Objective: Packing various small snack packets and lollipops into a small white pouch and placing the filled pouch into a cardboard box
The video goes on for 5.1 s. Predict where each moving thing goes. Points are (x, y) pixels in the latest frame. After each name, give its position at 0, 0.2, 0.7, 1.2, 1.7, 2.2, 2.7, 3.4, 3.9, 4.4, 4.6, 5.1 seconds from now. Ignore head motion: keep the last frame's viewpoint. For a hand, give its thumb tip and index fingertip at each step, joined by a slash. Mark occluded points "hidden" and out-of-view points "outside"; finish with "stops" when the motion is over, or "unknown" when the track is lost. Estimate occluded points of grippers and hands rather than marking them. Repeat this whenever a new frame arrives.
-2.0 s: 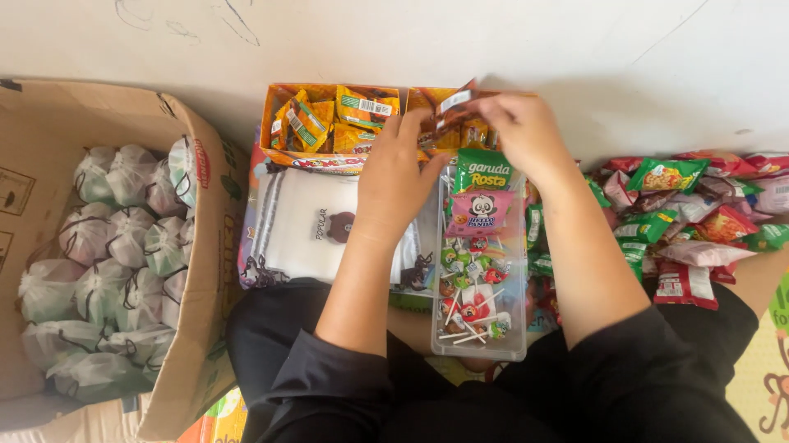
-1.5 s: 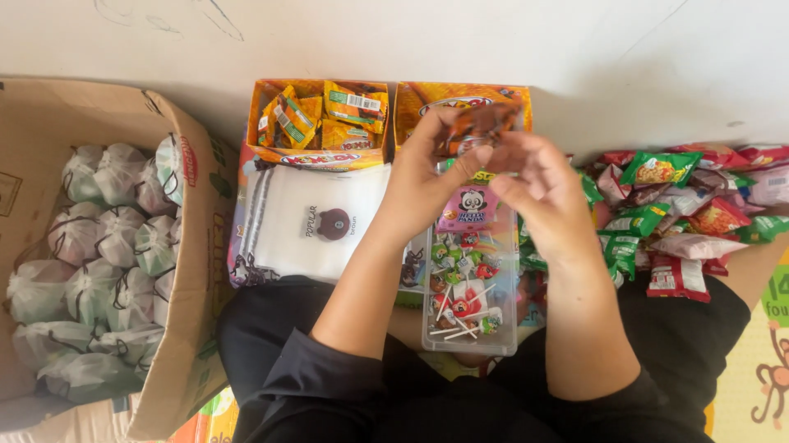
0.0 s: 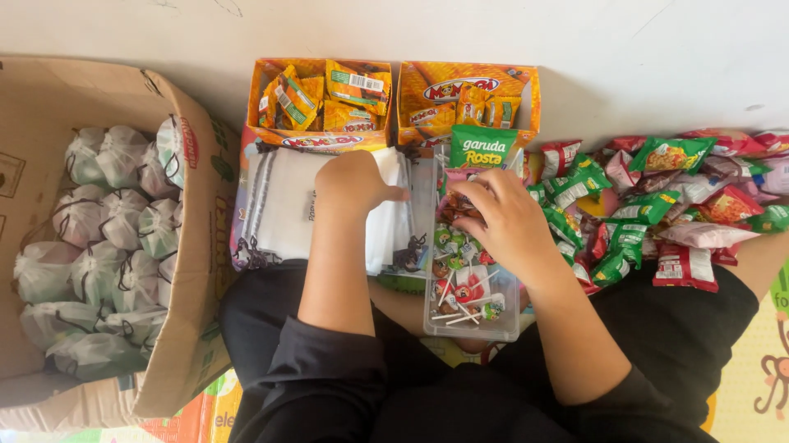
white drawstring pouch with bear print: (308, 207) (308, 207) (322, 207) (306, 206) (388, 171) (416, 159) (429, 161) (410, 153) (412, 155) (420, 140) (446, 135) (491, 155)
green Garuda Rosta packet: (482, 153) (482, 153) (482, 153) (482, 153) (482, 153) (482, 153) (482, 153) (500, 172) (583, 156) (520, 175) (493, 146) (476, 135)
brown and orange snack packet: (461, 208) (460, 214) (455, 217) (444, 227) (470, 223) (473, 260) stops
left hand: (402, 197)/(370, 184) (397, 187)/(371, 178) (289, 182)/(237, 163) (254, 169)/(273, 161) (469, 170)/(475, 174) (475, 180)/(476, 168) (441, 150)/(440, 139) (451, 154)/(457, 131) (455, 164)/(470, 127) (473, 171)/(497, 122) (512, 184)/(543, 142) (564, 240)/(599, 219)
right hand: (456, 222)/(455, 186) (451, 228)/(454, 194) (460, 220)/(463, 187) (465, 213)/(464, 190) (485, 186)/(475, 166) (489, 187)/(489, 176) (500, 192)/(498, 190) (493, 173)/(506, 139) (602, 155)/(613, 152) (523, 169)/(542, 152) (524, 171)/(535, 151) (547, 181)/(554, 166)

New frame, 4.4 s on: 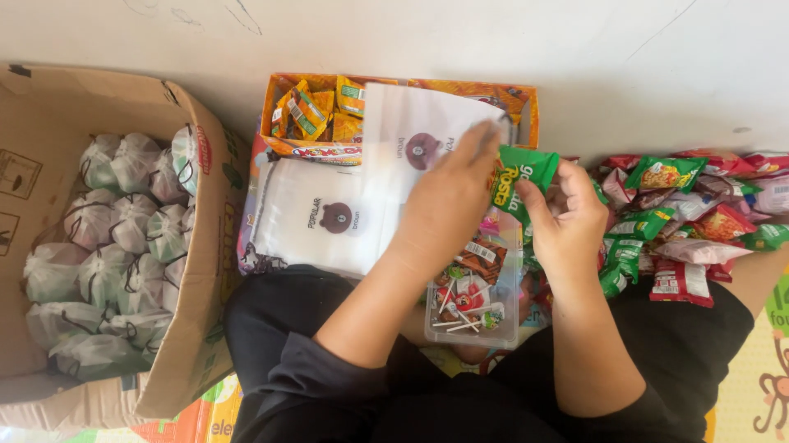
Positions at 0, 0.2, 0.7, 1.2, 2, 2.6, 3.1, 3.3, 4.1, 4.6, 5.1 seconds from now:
white drawstring pouch with bear print: (425, 148) (451, 143) (491, 165) (505, 176) (523, 179) (440, 76) (465, 87) (464, 88) (504, 131) (525, 150) (522, 149)
green Garuda Rosta packet: (518, 180) (493, 153) (478, 146) (490, 156) (509, 148) (400, 60) (417, 67) (405, 70) (471, 100) (494, 123) (496, 121)
pink Hello Panda packet: (492, 221) (492, 221) (492, 221) (492, 221) (492, 221) (492, 221) (474, 210) (486, 209) (660, 157) (577, 172) (538, 177)
left hand: (474, 180)/(497, 134) (510, 192)/(540, 153) (560, 245)/(593, 226) (446, 124)/(454, 104) (496, 200)/(483, 149) (427, 113)/(404, 104) (418, 105)/(407, 114) (416, 106)/(407, 116) (440, 143)/(444, 123) (470, 174)/(468, 143) (473, 185)/(477, 143)
right hand: (521, 180)/(540, 164) (523, 182)/(533, 164) (545, 194)/(551, 179) (540, 216)/(543, 206) (568, 182)/(569, 176) (523, 183)/(528, 175) (474, 230)/(489, 191) (485, 222)/(500, 200) (655, 173)/(673, 181) (589, 189)/(616, 191) (582, 183)/(601, 191)

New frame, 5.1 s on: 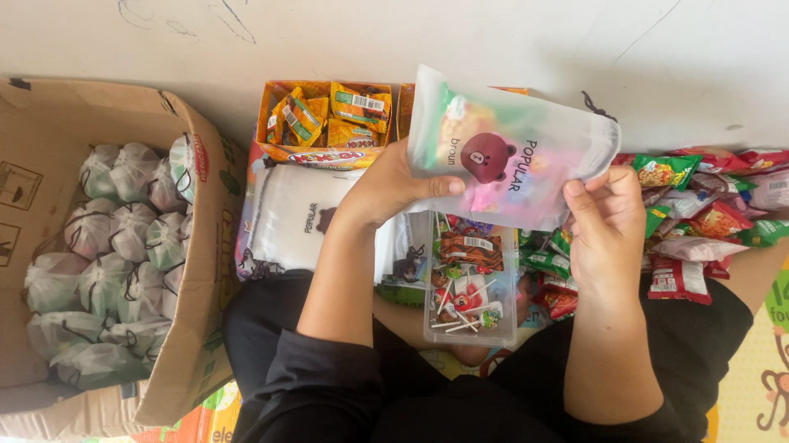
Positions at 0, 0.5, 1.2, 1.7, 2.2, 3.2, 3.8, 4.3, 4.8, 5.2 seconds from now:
white drawstring pouch with bear print: (512, 151) (515, 160) (515, 175) (512, 166) (489, 150) (421, 89) (446, 117) (476, 153) (465, 152) (472, 164)
green Garuda Rosta packet: (475, 126) (489, 131) (498, 144) (488, 132) (454, 121) (376, 62) (408, 85) (449, 113) (447, 117) (456, 126)
pink Hello Panda packet: (512, 178) (510, 185) (480, 196) (463, 181) (438, 160) (383, 120) (405, 145) (434, 171) (433, 172) (436, 188)
brown and orange snack packet: (470, 249) (470, 249) (470, 249) (470, 249) (470, 249) (467, 249) (605, 185) (602, 172) (537, 202) (539, 212)
left hand: (463, 188)/(467, 147) (470, 228)/(468, 156) (478, 237)/(475, 163) (472, 212)/(470, 155) (459, 192)/(449, 137) (377, 97)/(379, 90) (401, 134)/(409, 107) (430, 160)/(438, 126) (430, 160)/(438, 126) (431, 168)/(445, 143)
right hand: (572, 183)/(591, 191) (539, 191)/(591, 155) (506, 209)/(518, 185) (532, 202)/(548, 175) (537, 196)/(551, 184) (468, 259)/(467, 230) (610, 199)/(654, 178) (609, 189)/(635, 171) (548, 217)/(554, 185) (547, 215)/(554, 196)

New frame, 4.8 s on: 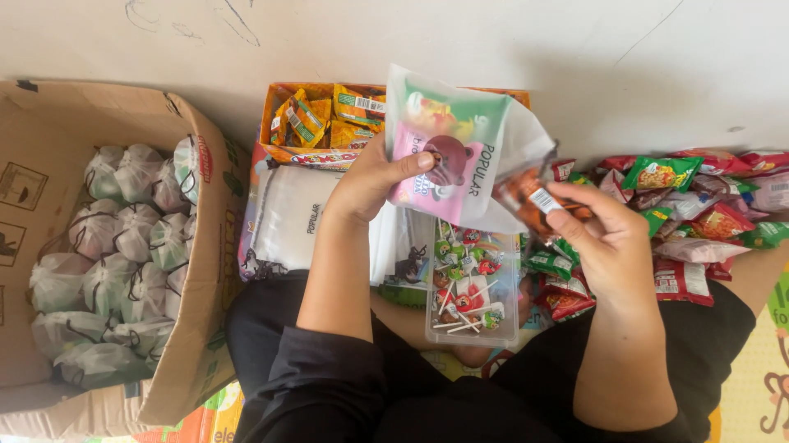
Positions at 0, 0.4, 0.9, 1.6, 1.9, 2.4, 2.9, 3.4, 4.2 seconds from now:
white drawstring pouch with bear print: (466, 153) (473, 164) (486, 169) (493, 173) (506, 178) (497, 154) (566, 100) (661, 127) (516, 128)
green Garuda Rosta packet: (449, 118) (457, 127) (461, 137) (478, 144) (497, 152) (465, 118) (498, 94) (581, 120) (466, 158)
pink Hello Panda packet: (434, 172) (437, 188) (446, 187) (456, 193) (471, 198) (447, 167) (521, 150) (608, 180) (541, 164)
brown and orange snack packet: (538, 202) (539, 212) (572, 203) (541, 207) hidden hidden hidden hidden (552, 108)
left hand: (431, 160)/(439, 127) (433, 169)/(446, 144) (438, 189)/(450, 157) (465, 201)/(463, 155) (485, 209)/(485, 162) (466, 165)/(452, 132) (492, 139)/(498, 142) (536, 182)/(539, 162) (513, 165)/(494, 147)
right hand: (548, 218)/(555, 185) (548, 216)/(555, 197) (586, 208)/(596, 179) (520, 219)/(529, 203) (516, 212)/(527, 194) (545, 220)/(553, 199) (546, 202)/(598, 138) (572, 187)/(620, 145) (558, 190)/(581, 171)

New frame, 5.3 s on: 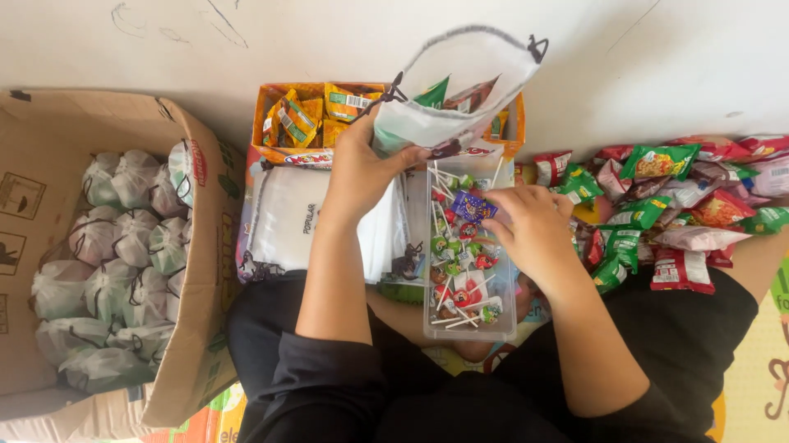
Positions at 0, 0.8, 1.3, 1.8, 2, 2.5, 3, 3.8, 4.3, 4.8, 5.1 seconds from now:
white drawstring pouch with bear print: (450, 101) (431, 184) (454, 185) (453, 177) (447, 170) (442, 185) (439, 184) (428, 164) (453, 159) (472, 177) (465, 170)
green Garuda Rosta packet: (425, 103) (373, 174) (399, 178) (400, 180) (399, 175) (392, 190) (396, 184) (382, 166) (397, 169) hidden hidden
pink Hello Panda packet: hidden (429, 192) (456, 196) hidden hidden hidden hidden hidden hidden (479, 211) (461, 202)
brown and orange snack packet: (471, 97) (442, 168) (464, 175) hidden hidden hidden hidden hidden hidden hidden hidden
purple wrapped lollipop: (473, 207) (506, 204) (545, 200) (537, 164) (481, 178) (457, 179) (457, 166) (435, 154) (460, 148) (475, 169) hidden
left hand: (437, 159)/(411, 124) (402, 194)/(390, 147) (403, 203)/(414, 153) (419, 208)/(418, 155) (416, 208)/(413, 150) (420, 214)/(416, 161) (422, 211)/(417, 160) (403, 187)/(406, 139) (427, 190)/(416, 138) (469, 203)/(454, 182) (437, 137)/(439, 130)
right hand: (485, 226)/(485, 196) (502, 206)/(501, 189) (586, 232)/(577, 197) (558, 167)/(567, 154) (509, 173)/(504, 156) (478, 184)/(473, 165) (452, 174)/(465, 156) (469, 150)/(472, 146) (526, 156)/(551, 110) (511, 168)/(508, 152) (514, 142)/(511, 132)

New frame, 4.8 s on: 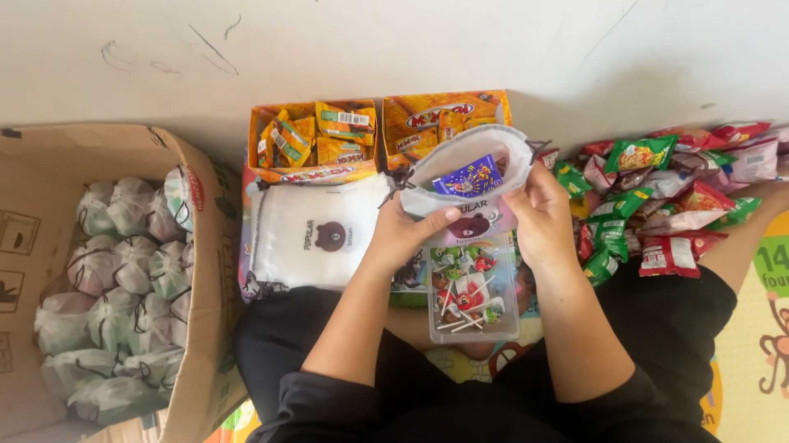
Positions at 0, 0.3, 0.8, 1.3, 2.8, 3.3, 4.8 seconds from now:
white drawstring pouch with bear print: (466, 187) (459, 182) (455, 194) (450, 192) (460, 177) (438, 167) (478, 218)
pink Hello Panda packet: (475, 219) (457, 213) hidden hidden (467, 198) (437, 185) hidden
left hand: (465, 213)/(449, 191) (430, 153)/(432, 145) (392, 165)/(411, 158) (337, 156)/(349, 205) (477, 217)/(433, 137) (447, 179)/(385, 120) (430, 197)/(427, 178)
right hand: (503, 177)/(499, 161) (504, 153)/(500, 143) (538, 148)/(506, 140) (591, 131)/(564, 122) (471, 146)/(471, 134) (492, 153)/(494, 121) (527, 195)/(529, 195)

